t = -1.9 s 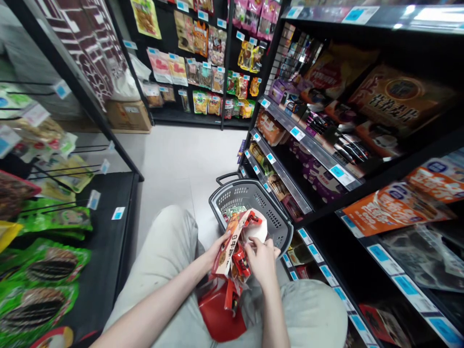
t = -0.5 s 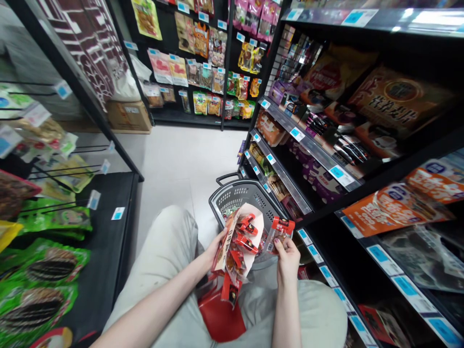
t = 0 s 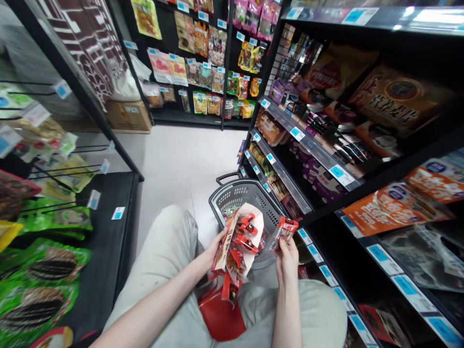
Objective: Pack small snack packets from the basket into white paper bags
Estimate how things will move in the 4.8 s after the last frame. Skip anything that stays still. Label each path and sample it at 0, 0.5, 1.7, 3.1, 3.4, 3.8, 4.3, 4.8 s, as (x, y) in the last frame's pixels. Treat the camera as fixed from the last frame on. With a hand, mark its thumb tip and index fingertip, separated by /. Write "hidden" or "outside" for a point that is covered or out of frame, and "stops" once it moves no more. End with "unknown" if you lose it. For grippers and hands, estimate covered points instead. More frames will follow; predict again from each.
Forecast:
small red and clear snack packet: (283, 233) (293, 240) (284, 239) (283, 238) (265, 234) hidden hidden hidden
small red and clear snack packet: hidden hidden hidden hidden hidden (248, 242) (256, 239) (276, 235)
right hand: (281, 238)/(281, 234) (293, 243)/(285, 236) (285, 237)/(277, 240) (278, 243)/(278, 243) unknown

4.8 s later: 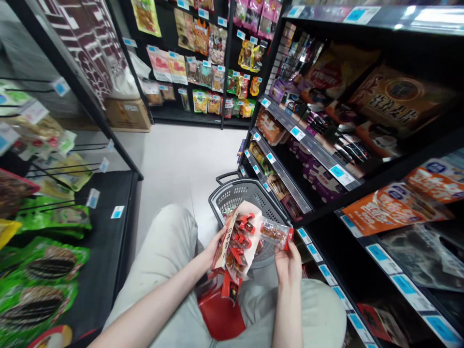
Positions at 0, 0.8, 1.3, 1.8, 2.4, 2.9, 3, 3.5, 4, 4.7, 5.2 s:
small red and clear snack packet: (276, 234) (278, 243) (278, 237) (278, 237) (283, 242) (284, 240) (281, 240) (280, 241) (293, 238) (276, 250) hidden
right hand: (286, 240)/(287, 236) (283, 241)/(283, 232) (278, 240)/(279, 232) (276, 240)/(278, 233) (287, 245)/(287, 237) (285, 242)/(282, 231) (282, 242)/(279, 231) (280, 240)/(277, 235) (292, 240)/(293, 236) (277, 250)/(278, 247) (257, 240)/(260, 230)

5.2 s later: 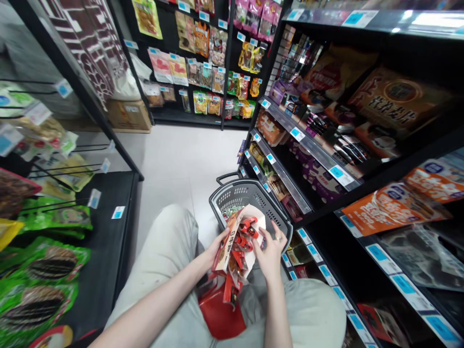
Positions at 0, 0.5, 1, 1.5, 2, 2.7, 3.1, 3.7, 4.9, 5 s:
small red and clear snack packet: (250, 230) (275, 236) (279, 237) (284, 235) (283, 236) (289, 242) (281, 240) (279, 241) (281, 236) (282, 235)
right hand: (257, 240)/(260, 230) (281, 236)/(278, 232) (282, 239)/(284, 234) (282, 238)/(285, 235) (283, 238)/(286, 238) (291, 242)/(286, 233) (281, 237)/(277, 234) (280, 238)/(277, 236) (276, 240)/(280, 232) (275, 241)/(279, 233)

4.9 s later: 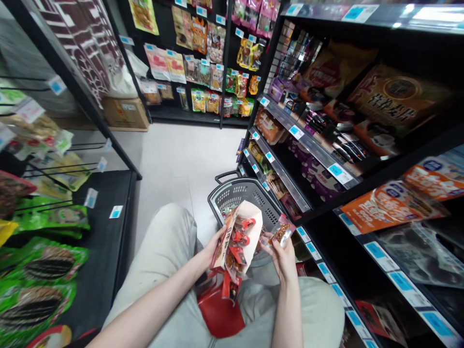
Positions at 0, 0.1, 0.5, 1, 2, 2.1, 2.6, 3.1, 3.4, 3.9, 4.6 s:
small red and clear snack packet: (280, 234) (281, 233) (283, 233) (274, 257) hidden hidden hidden hidden hidden hidden hidden
small red and clear snack packet: hidden hidden hidden hidden (251, 236) (257, 231) (274, 233) (276, 237) (276, 238) (278, 239) (277, 243)
right hand: (275, 239)/(278, 230) (274, 240)/(278, 232) (273, 239)/(275, 234) (273, 259)/(278, 261) (257, 240)/(254, 233) (260, 237)/(259, 231) (281, 234)/(281, 230) (274, 236)/(273, 232) (273, 236)/(274, 231) (273, 236)/(273, 233) (275, 239)/(274, 236)

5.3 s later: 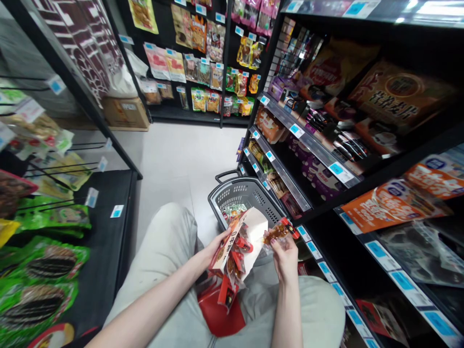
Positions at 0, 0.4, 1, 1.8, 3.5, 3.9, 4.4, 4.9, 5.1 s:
small red and clear snack packet: (280, 233) (280, 235) (287, 239) (276, 242) (277, 265) (273, 234) hidden hidden hidden
small red and clear snack packet: hidden hidden hidden hidden hidden hidden hidden (252, 233) (264, 235)
right hand: (273, 240)/(276, 229) (273, 241)/(277, 232) (291, 245)/(283, 231) (272, 238)/(270, 235) (275, 250)/(277, 254) (278, 236)/(276, 233) (253, 243)/(249, 241) (258, 239)/(255, 233) (270, 239)/(268, 233)

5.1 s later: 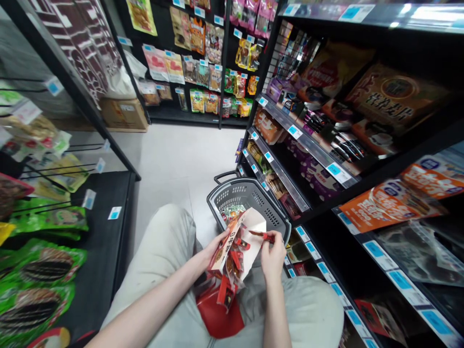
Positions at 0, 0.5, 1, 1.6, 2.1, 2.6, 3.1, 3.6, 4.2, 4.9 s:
small red and clear snack packet: (262, 236) (273, 240) (281, 237) (279, 238) (277, 240) (283, 239) (281, 240) (281, 240) (277, 244) (281, 239)
right hand: (268, 240)/(267, 234) (281, 235)/(283, 231) (278, 237)/(286, 227) (272, 239)/(276, 233) (277, 239)/(279, 230) (285, 240)/(282, 227) (282, 238)/(276, 234) (282, 238)/(276, 235) (278, 238)/(276, 236) (285, 237)/(282, 234)

